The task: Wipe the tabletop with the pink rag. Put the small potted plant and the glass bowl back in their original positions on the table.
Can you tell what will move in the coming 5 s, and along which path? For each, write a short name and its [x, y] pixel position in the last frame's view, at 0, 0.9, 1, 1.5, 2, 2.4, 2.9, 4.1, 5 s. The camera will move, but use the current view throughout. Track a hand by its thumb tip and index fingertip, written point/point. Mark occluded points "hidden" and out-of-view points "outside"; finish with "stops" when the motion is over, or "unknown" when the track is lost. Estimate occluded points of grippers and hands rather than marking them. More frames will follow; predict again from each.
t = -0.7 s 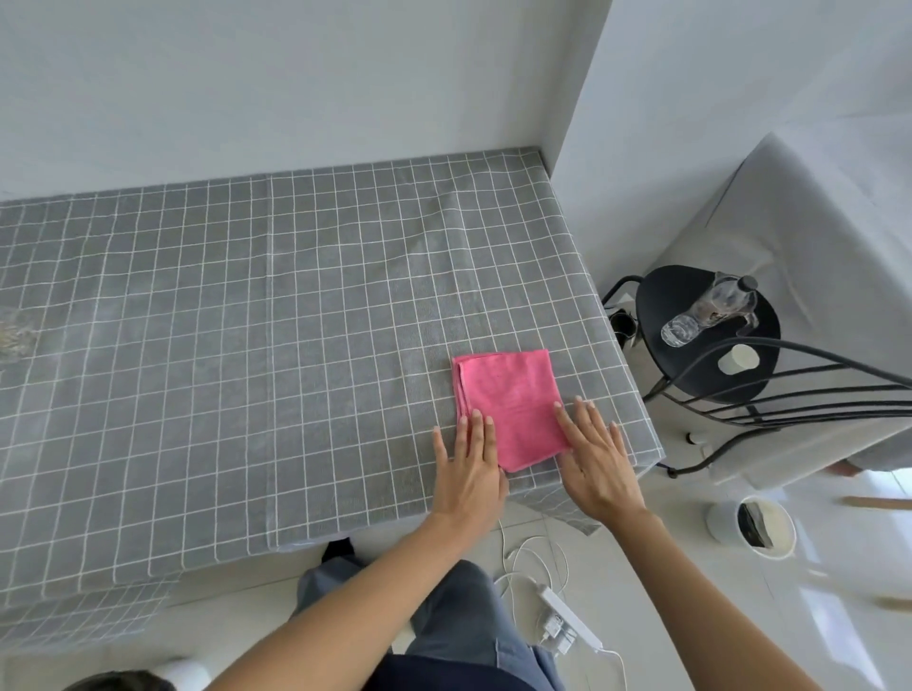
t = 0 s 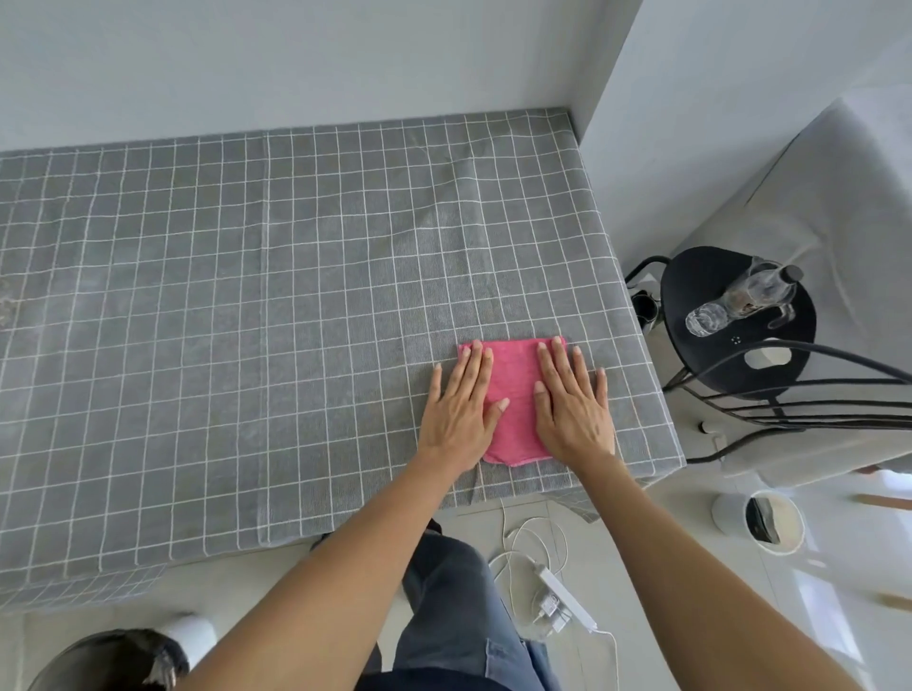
small succulent in white pot: hidden outside outside outside outside outside outside outside [80, 274]
glass bowl with decorations: [6, 306] [6, 306] [6, 306] [6, 306] [6, 306] [6, 306] [6, 306] [3, 310] [277, 259]
left hand: [505, 394]/[484, 345] [456, 338]/[433, 294] [409, 320]/[382, 277] [69, 343]/[24, 306] outside outside outside outside [102, 292]/[34, 254]
right hand: [540, 382]/[545, 342] [542, 335]/[555, 301] [523, 311]/[535, 278] [233, 277]/[244, 235] outside outside outside outside [232, 285]/[263, 217]

